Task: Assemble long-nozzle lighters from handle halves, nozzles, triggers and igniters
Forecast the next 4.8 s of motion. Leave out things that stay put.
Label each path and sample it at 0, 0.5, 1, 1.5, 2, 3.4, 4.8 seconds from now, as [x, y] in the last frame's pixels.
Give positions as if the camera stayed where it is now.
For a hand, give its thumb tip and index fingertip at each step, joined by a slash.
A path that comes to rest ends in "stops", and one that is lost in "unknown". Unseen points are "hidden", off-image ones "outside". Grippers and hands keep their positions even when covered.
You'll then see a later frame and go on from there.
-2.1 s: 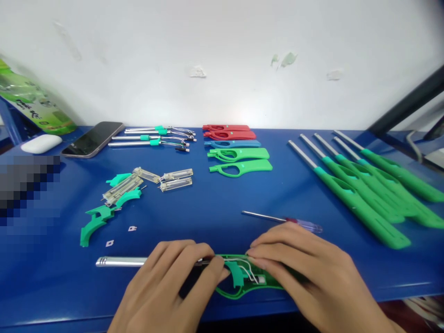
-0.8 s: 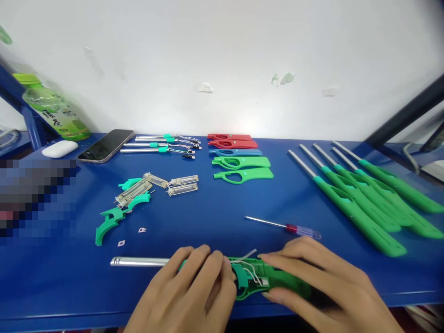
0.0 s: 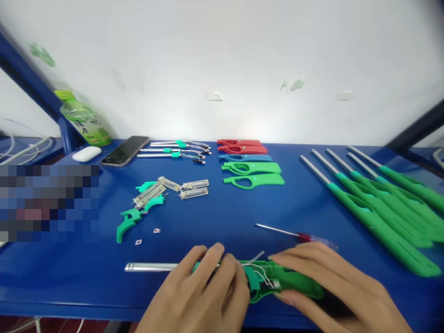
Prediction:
green lighter body with metal nozzle: [251, 277] [240, 274] [240, 274] [240, 274] [240, 274] [240, 274] [253, 278]
clear plastic fuel tank: [194, 193] [194, 193] [191, 193] [217, 184] [259, 213] [272, 222] [284, 246]
small metal clip: [157, 230] [157, 230] hidden hidden hidden [256, 221] [273, 247]
left hand: [231, 285]/[241, 274] [140, 217]/[161, 212] [151, 226]/[161, 225] [153, 221]/[153, 234] [191, 211]/[192, 216] [255, 210]/[241, 222] [254, 250]/[254, 265]
right hand: [278, 287]/[274, 263] [276, 274]/[259, 267] [198, 201]/[196, 188] [222, 194]/[224, 189] [265, 221]/[252, 205] [273, 226]/[266, 221] [301, 242]/[291, 254]

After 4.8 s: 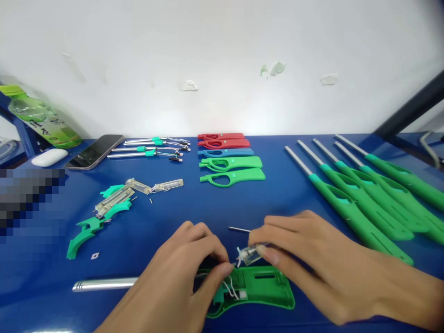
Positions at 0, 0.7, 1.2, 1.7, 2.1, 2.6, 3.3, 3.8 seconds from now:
green lighter body with metal nozzle: [222, 289] [224, 287] [224, 287] [224, 287] [224, 288] [226, 291] [229, 287] [232, 288]
clear plastic fuel tank: [253, 253] [251, 253] [251, 255] [250, 257] [249, 260] stops
left hand: [225, 257]/[225, 273] [225, 255]/[223, 272] [225, 254]/[223, 273] [225, 254]/[225, 276] [225, 255]/[222, 277] [227, 257]/[231, 274] [227, 254]/[235, 285] [228, 256]/[235, 286]
right hand: [270, 249]/[261, 261] [263, 250]/[258, 257] [262, 255]/[249, 251] [264, 261]/[245, 250] [263, 263]/[246, 253] [272, 260]/[248, 255] [288, 249]/[253, 253] [291, 248]/[255, 257]

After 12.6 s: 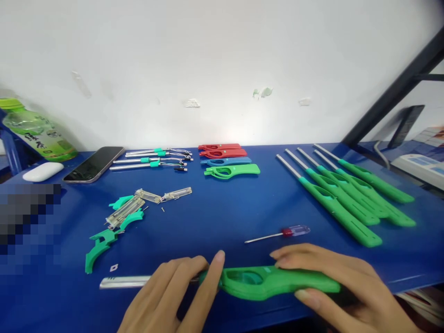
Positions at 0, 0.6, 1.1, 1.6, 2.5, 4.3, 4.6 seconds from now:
green lighter body with metal nozzle: [232, 282] [227, 289] [217, 285] [210, 274] [217, 279] hidden [283, 261]
green handle cover half: [277, 280] [261, 280] [247, 279] [242, 265] [248, 272] hidden [284, 258]
red and purple handled screwdriver: [280, 234] [280, 234] [280, 234] [280, 234] [280, 234] [283, 230] [320, 215]
right hand: [294, 292]/[285, 265] [270, 290]/[255, 277] [259, 286]/[245, 258] [298, 261]/[285, 233] [284, 279]/[272, 255] [298, 233]/[284, 217] [339, 220]/[335, 208]

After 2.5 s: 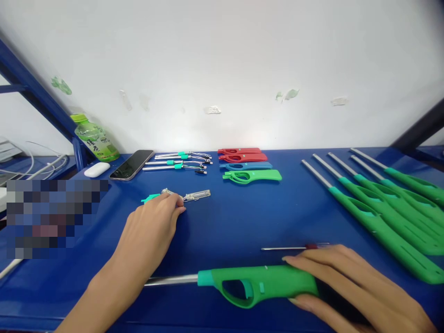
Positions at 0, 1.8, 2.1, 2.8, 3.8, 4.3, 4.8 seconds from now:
green lighter body with metal nozzle: [232, 282] hidden [305, 277] [303, 278] [278, 269] [280, 269] [231, 276]
green handle cover half: [265, 281] hidden [307, 274] [305, 275] [303, 272] [305, 272] [290, 266]
red and purple handled screwdriver: [304, 247] [305, 243] [349, 233] hidden [412, 270] [399, 278] [387, 286]
right hand: [306, 298]/[293, 268] [326, 250]/[309, 229] [380, 242]/[375, 226] unknown

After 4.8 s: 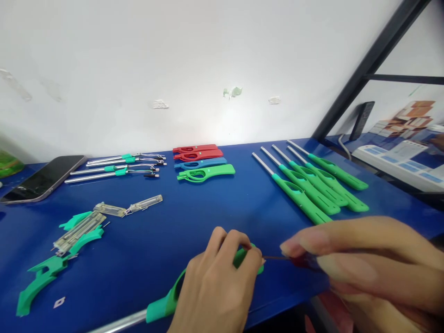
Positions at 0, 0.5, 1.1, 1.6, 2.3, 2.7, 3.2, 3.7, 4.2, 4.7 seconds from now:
red and purple handled screwdriver: [297, 259] [285, 241] [270, 238] [271, 240] [266, 244] [272, 240] [273, 242] [270, 238] [272, 244] [267, 244]
left hand: [248, 254]/[256, 264] [247, 266]/[253, 252] stops
right hand: [328, 268]/[335, 258] [302, 234]/[287, 232] [264, 229]/[259, 220] [278, 232]/[265, 214] [268, 244]/[257, 222] [284, 235]/[263, 221] [278, 238]/[281, 225] [282, 233]/[265, 208] [278, 238]/[282, 224] [275, 238]/[263, 226]

